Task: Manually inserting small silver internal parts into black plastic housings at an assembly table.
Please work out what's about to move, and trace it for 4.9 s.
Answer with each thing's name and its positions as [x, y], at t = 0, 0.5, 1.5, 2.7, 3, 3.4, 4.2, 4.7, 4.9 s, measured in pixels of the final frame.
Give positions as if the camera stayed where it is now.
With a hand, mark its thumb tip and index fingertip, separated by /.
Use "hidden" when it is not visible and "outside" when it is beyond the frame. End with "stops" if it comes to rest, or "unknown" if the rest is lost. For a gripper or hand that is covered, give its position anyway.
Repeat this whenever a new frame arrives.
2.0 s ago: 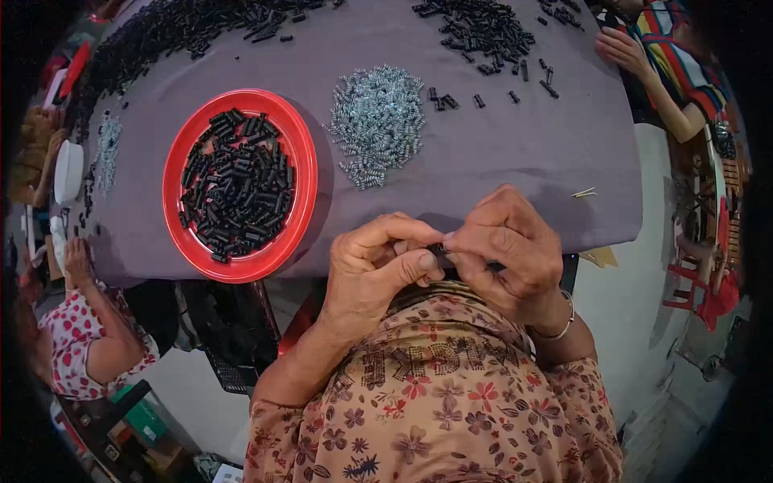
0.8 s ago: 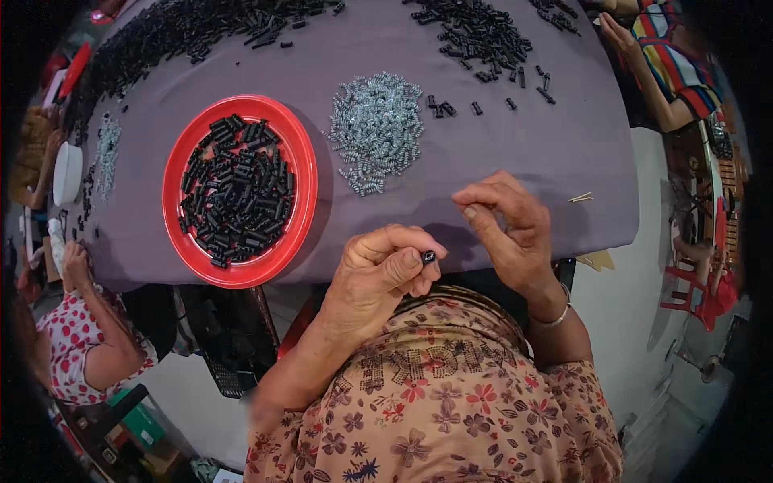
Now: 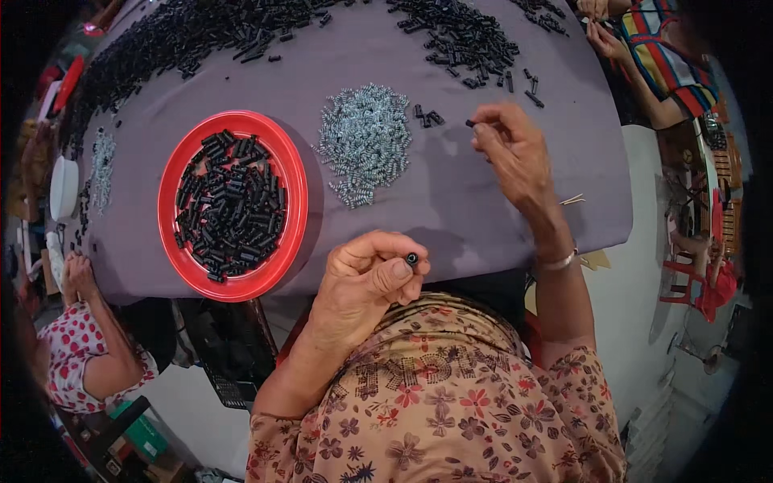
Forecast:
black plastic housing: [412, 260] [412, 265] [410, 254] [415, 258] [425, 259] [427, 263] [433, 274] stops
black plastic plunger: [471, 123] [458, 239] [442, 236] [436, 245] [439, 250] [430, 255] [435, 271] stops
left hand: [401, 265]/[415, 245] [398, 271]/[415, 248] [397, 261]/[411, 241] [402, 262]/[419, 245] [412, 265]/[423, 248] [415, 267]/[426, 252] [420, 275]/[431, 265] [427, 277]/[436, 270] [427, 277]/[436, 269]
right hand: [479, 130]/[479, 121] [462, 240]/[458, 217] [451, 240]/[442, 223] [448, 250]/[437, 232] [445, 251]/[443, 237] [442, 255]/[443, 241] [451, 265]/[445, 253] [449, 271]/[451, 259] [451, 269]/[453, 256]

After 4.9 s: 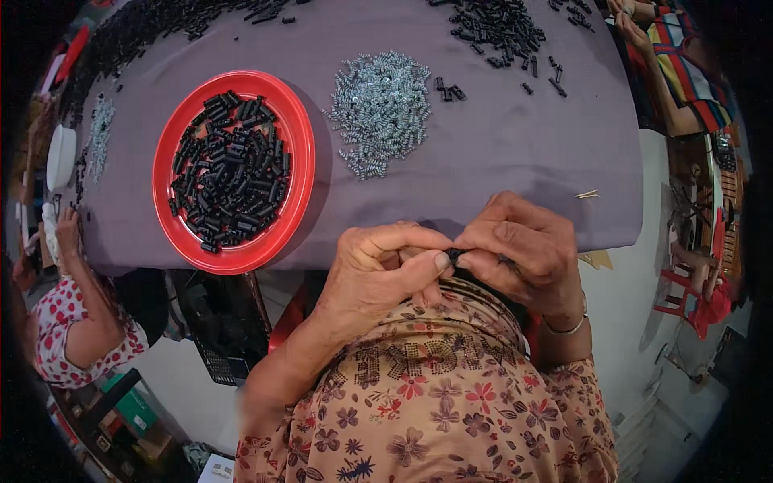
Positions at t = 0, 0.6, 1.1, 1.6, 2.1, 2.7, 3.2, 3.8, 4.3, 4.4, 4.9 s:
black plastic housing: [451, 256] [446, 253] [432, 236] [442, 253] [441, 257] [434, 252] [430, 245] [445, 248] [443, 251] [445, 253] [446, 261]
black plastic plunger: [457, 255] [446, 240] [437, 229] [450, 241] [446, 250] hidden hidden [447, 239] [449, 241] [450, 243] [451, 253]
left hand: [440, 258]/[449, 250] [439, 256]/[449, 248] [424, 238]/[435, 233] [421, 238]/[438, 241] [432, 250]/[439, 257] [427, 244]/[434, 247] [422, 237]/[426, 245] [439, 246]/[442, 252] [433, 246]/[441, 250] stops
right hand: [467, 251]/[471, 238] [457, 254]/[455, 233] [423, 262]/[437, 215] [430, 263]/[449, 217] [426, 273]/[441, 227] [428, 265]/[439, 225] [429, 254]/[436, 220] [431, 257]/[448, 222] [429, 268]/[450, 221] [430, 267]/[449, 221] [429, 270]/[453, 237]

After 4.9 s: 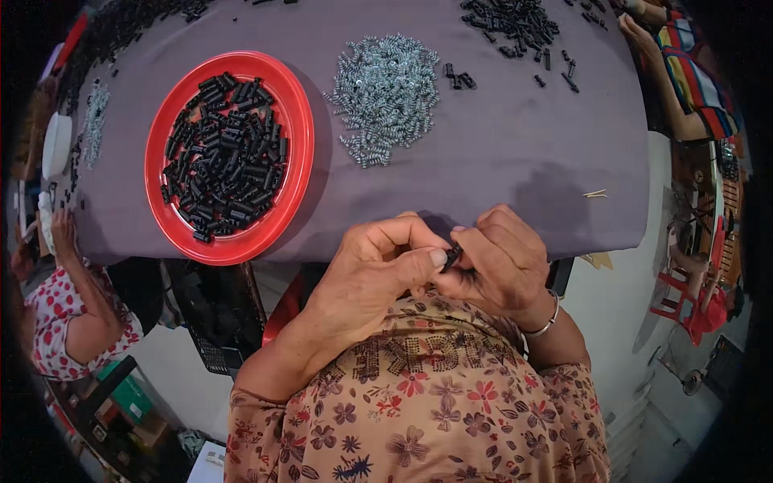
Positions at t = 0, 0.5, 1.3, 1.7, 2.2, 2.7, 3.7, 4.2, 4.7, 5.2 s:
black plastic housing: [451, 258] [465, 259] [494, 254] [491, 247] [470, 227] [452, 209] hidden hidden hidden hidden
black plastic plunger: [457, 250] [472, 250] [503, 244] [498, 237] [478, 217] [459, 200] hidden hidden hidden hidden
black plastic housing: hidden hidden hidden hidden hidden hidden hidden [496, 202] [457, 239] [458, 249]
left hand: [439, 248]/[444, 253] [443, 244]/[460, 252] [426, 214]/[412, 239] [417, 208]/[401, 236] [446, 236]/[427, 248] [411, 204]/[415, 232] [422, 217]/[422, 236] [428, 230]/[432, 224] [434, 245]/[436, 229] [445, 246]/[443, 236]
right hand: [432, 267]/[459, 233] [445, 268]/[469, 245] [462, 259]/[499, 233] [460, 255]/[497, 229] [431, 247]/[446, 234] [438, 227]/[455, 200] [480, 27]/[481, 23] [500, 204]/[486, 191] [458, 249]/[474, 222] [457, 253]/[486, 215]

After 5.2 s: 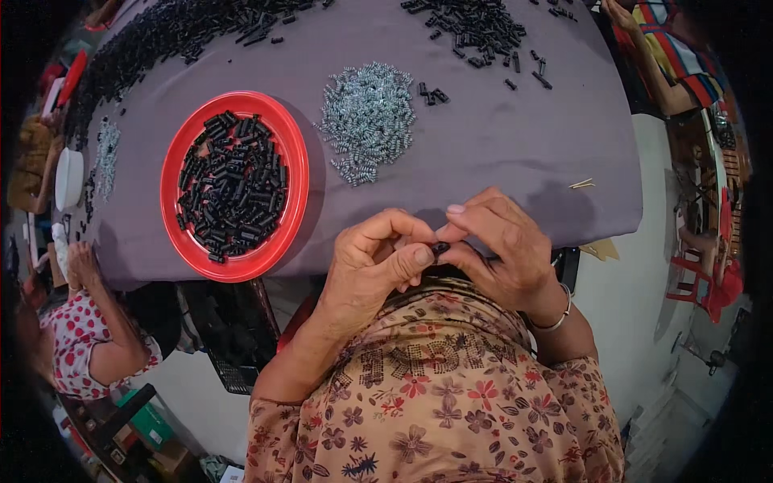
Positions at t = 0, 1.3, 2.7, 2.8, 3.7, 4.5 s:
black plastic housing: [440, 249] [439, 258] [420, 240] [423, 242] [416, 240] [431, 253]
small silver spring: hidden hidden [475, 187] [478, 198] [474, 205] [437, 251]
left hand: [428, 247]/[428, 239] [435, 260]/[438, 257] [417, 241]/[427, 235] [417, 244]/[428, 235] [411, 244]/[421, 232] [428, 258]/[433, 241]
right hand: [441, 253]/[455, 214] [432, 153]/[427, 140] [484, 189]/[482, 178] [481, 204]/[484, 187] [479, 211]/[476, 186] [444, 261]/[451, 240]

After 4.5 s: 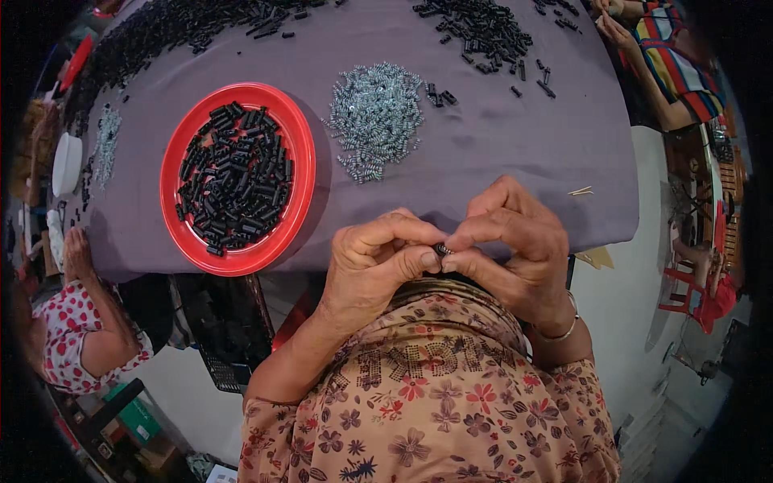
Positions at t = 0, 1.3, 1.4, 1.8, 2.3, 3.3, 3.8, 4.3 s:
black plastic housing: [437, 252] [420, 238] [421, 236] [422, 234] [422, 234] [437, 243] [440, 247] [442, 253]
black plastic plunger: hidden [517, 87] [516, 83] [488, 196] [477, 214] [456, 225] [451, 232] [448, 241]
left hand: [434, 257]/[440, 241] [418, 243]/[424, 230] [417, 240]/[425, 228] [417, 239]/[427, 227] [414, 238]/[425, 226] [427, 248]/[437, 234] [432, 253]/[439, 237] [434, 255]/[441, 247]
right hand: [451, 261]/[459, 239] [524, 92]/[524, 86] [519, 92]/[521, 86] [491, 196]/[476, 186] [483, 213]/[459, 206] [455, 240]/[454, 221] [454, 249]/[456, 227] [452, 257]/[465, 238]

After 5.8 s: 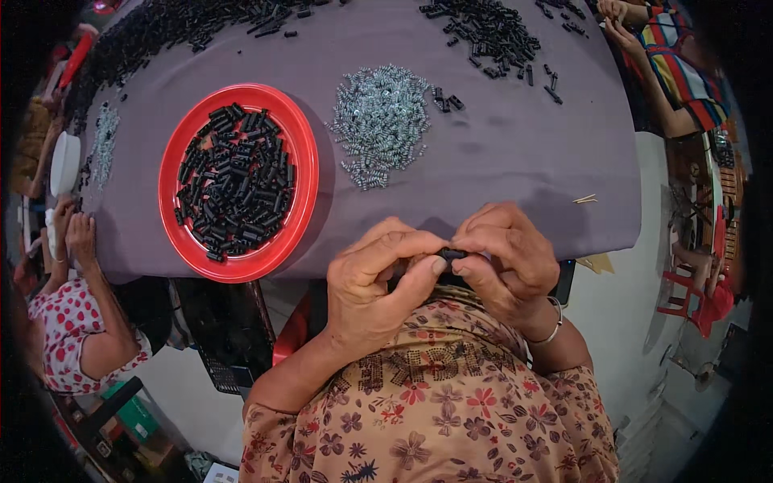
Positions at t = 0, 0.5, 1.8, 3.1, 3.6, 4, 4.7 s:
black plastic housing: [446, 255] [449, 255] [445, 253] [443, 257] [441, 262] [440, 263] [471, 264]
black plastic plunger: [459, 255] [460, 254] [456, 250] [452, 240] [447, 248] [444, 253] [478, 254]
left hand: [436, 262]/[442, 243] [433, 259]/[441, 241] [435, 262]/[440, 242] [416, 241]/[432, 241] [429, 259]/[442, 258] [427, 259]/[439, 260] [400, 229]/[430, 236]
right hand: [451, 263]/[461, 243] [454, 260]/[461, 241] [456, 249]/[461, 235] [436, 261]/[455, 221] [433, 270]/[449, 232] [436, 269]/[444, 234] [453, 270]/[472, 238]

